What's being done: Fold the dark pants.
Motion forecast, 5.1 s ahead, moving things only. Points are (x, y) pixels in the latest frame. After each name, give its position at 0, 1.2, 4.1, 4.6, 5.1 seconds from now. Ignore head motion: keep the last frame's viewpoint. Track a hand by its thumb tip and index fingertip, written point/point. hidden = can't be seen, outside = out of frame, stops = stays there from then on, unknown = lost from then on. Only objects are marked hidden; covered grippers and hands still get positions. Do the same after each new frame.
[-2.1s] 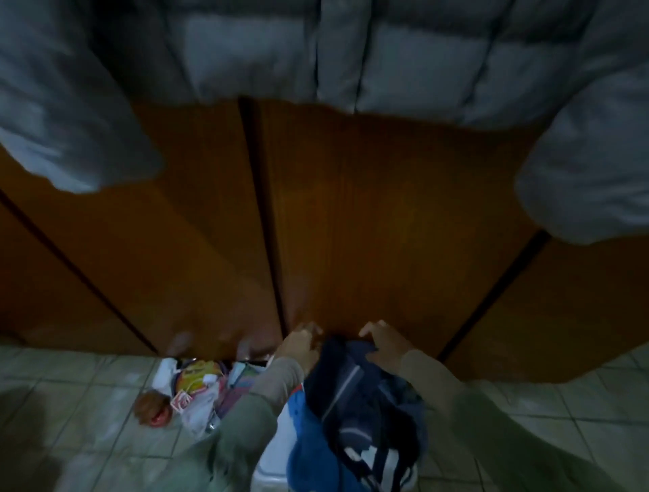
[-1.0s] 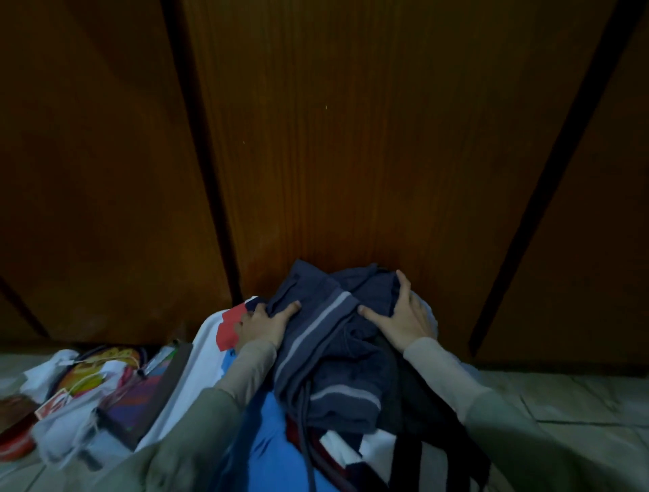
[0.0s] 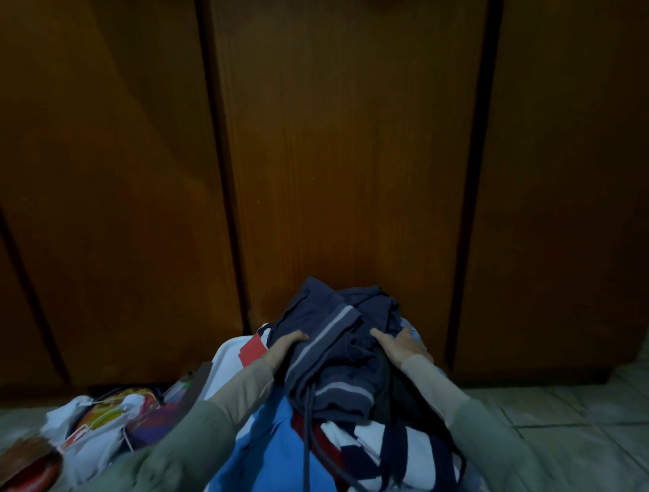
dark navy pants with striped waistband: (335, 347) (568, 377) (341, 376) (334, 383) (335, 439)
pile of mixed clothes: (345, 444) (574, 482) (547, 433) stops
left hand: (318, 338)/(317, 345) (527, 337)/(506, 339) unknown
right hand: (370, 326)/(405, 321) (609, 361)/(624, 346) (380, 388)/(359, 349) (355, 364)/(365, 371) (354, 347)/(359, 356)

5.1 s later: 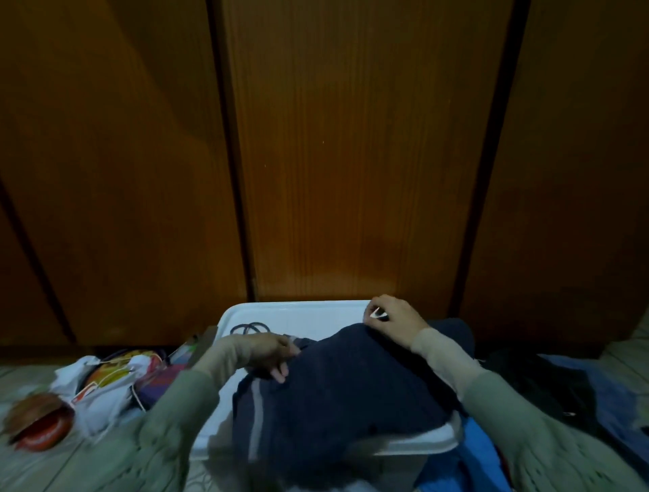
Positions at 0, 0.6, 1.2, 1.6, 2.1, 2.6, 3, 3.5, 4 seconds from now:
dark navy pants with striped waistband: (340, 401) (358, 420) (336, 380) (337, 381) (334, 387) (348, 383) (330, 373) (324, 375) (317, 389)
left hand: (288, 352)/(297, 359) (313, 365)/(302, 342) (280, 328)/(249, 309) (286, 352)/(278, 330) (280, 358)/(274, 326) (304, 356)/(328, 328) (297, 348)/(313, 314) (292, 343)/(305, 313) (290, 372)/(288, 348)
right hand: (359, 315)/(364, 324) (378, 328)/(379, 327) (377, 313)/(385, 311) (377, 326)/(397, 303) (390, 326)/(395, 329) (368, 332)/(371, 321) (352, 342)/(357, 320) (351, 338)/(355, 318) (336, 393)/(329, 351)

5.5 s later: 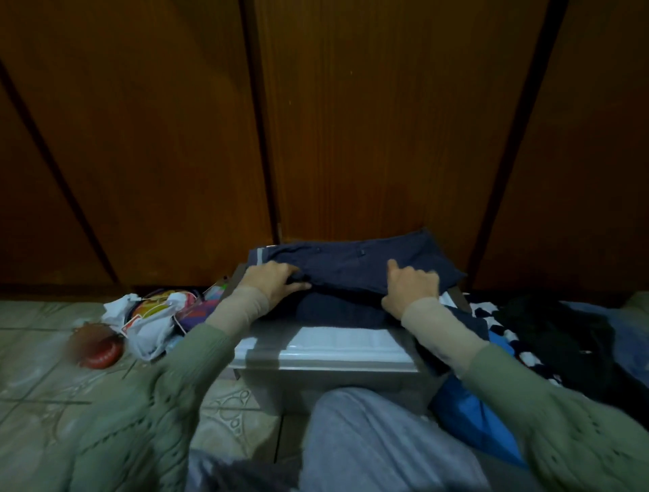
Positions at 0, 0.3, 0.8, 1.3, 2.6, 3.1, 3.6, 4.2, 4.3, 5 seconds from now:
dark navy pants with striped waistband: (345, 282) (352, 271) (355, 271) (357, 271) (360, 292) (350, 286) stops
left hand: (309, 281)/(298, 273) (305, 230)/(298, 224) (298, 248)/(300, 229) (335, 245)/(332, 235) (349, 307)/(344, 281) (309, 320)/(321, 288) (295, 309)/(314, 282) (272, 301)/(276, 268) (267, 298)/(274, 265) (292, 287)/(297, 274)
right hand: (387, 289)/(392, 254) (421, 244)/(416, 234) (423, 229)/(425, 218) (381, 248)/(384, 235) (375, 290)/(388, 267) (364, 323)/(350, 292) (383, 313)/(354, 288) (399, 325)/(384, 310) (400, 324)/(390, 313) (379, 308)/(371, 304)

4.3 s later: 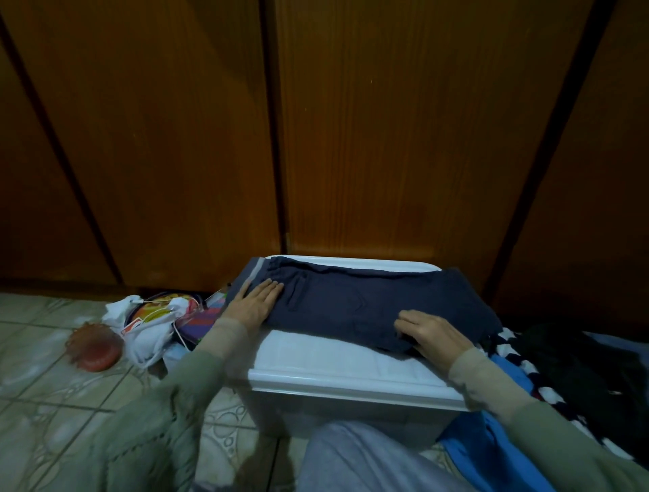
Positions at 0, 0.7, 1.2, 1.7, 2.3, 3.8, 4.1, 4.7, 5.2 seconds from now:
dark navy pants with striped waistband: (360, 306) (360, 307) (357, 314) (356, 311) (359, 311) (366, 318) (358, 307) (336, 305) (318, 309)
left hand: (270, 312)/(279, 278) (296, 303)/(302, 288) (335, 318)/(331, 270) (331, 285)/(321, 261) (327, 301)/(322, 277) (321, 327)/(329, 292) (356, 370)/(366, 317) (321, 323)/(326, 317) (292, 298)/(290, 303)
right hand: (410, 351)/(400, 340) (388, 332)/(379, 327) (358, 306)/(364, 277) (366, 292)/(379, 268) (394, 297)/(404, 277) (421, 326)/(442, 317) (424, 298)/(430, 298) (395, 287)/(405, 270) (362, 292)/(364, 272)

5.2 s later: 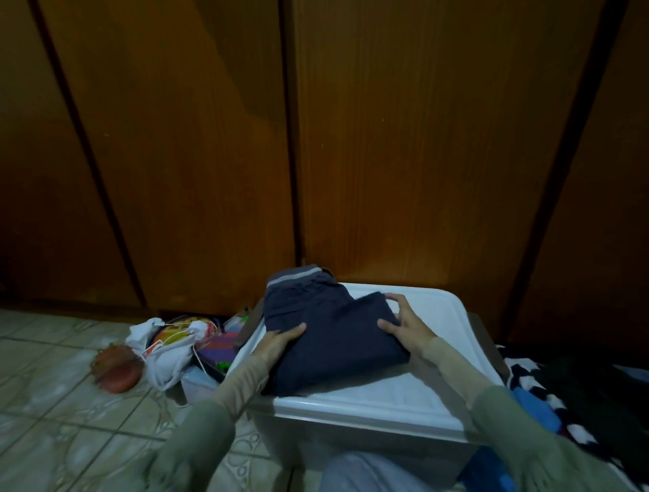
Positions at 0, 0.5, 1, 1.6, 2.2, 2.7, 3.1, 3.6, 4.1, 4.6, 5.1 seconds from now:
dark navy pants with striped waistband: (333, 335) (383, 346) (372, 340) (372, 341) (368, 341) (371, 320) (376, 334) stops
left hand: (308, 323)/(305, 328) (361, 329)/(366, 331) (335, 312)/(334, 313) (339, 326)/(322, 324) (324, 343)/(327, 311) (335, 318)/(331, 332) (322, 315)/(321, 334) (334, 294)/(314, 303) (321, 296)/(319, 305) (367, 304)/(355, 287) (373, 307)/(362, 291)
right hand: (376, 319)/(378, 298) (423, 356)/(424, 357) (403, 320)/(397, 320) (403, 325)/(419, 328) (426, 346)/(402, 332) (414, 324)/(420, 347) (427, 319)/(428, 342) (408, 300)/(427, 298) (419, 305)/(429, 308) (381, 301)/(393, 282) (379, 309)/(389, 295)

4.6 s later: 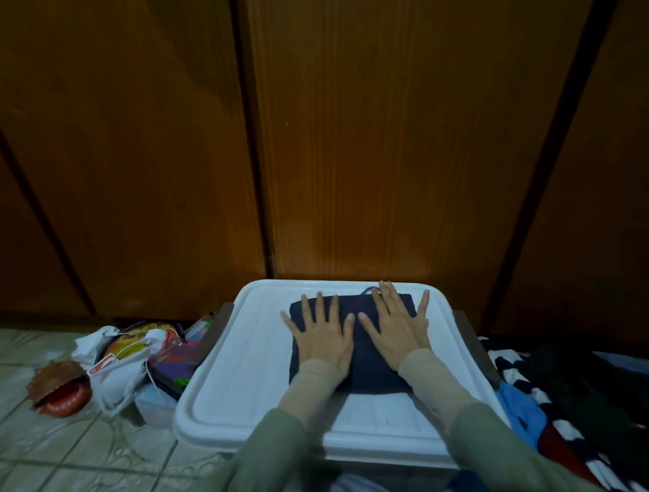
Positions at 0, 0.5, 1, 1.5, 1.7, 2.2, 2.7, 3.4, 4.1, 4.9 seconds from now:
dark navy pants with striped waistband: (355, 343) (353, 342) (350, 342) (347, 342) (351, 349) (459, 308) outside hidden hidden hidden
left hand: (343, 309)/(330, 288) (351, 310)/(338, 290) (324, 310)/(304, 293) (322, 305)/(298, 305) (333, 302)/(303, 306) (442, 270)/(409, 239) outside unknown
right hand: (358, 306)/(373, 281) (357, 312)/(368, 294) (356, 312)/(392, 296) (358, 314)/(399, 305) (364, 315)/(407, 310) (482, 279)/(519, 279) outside unknown

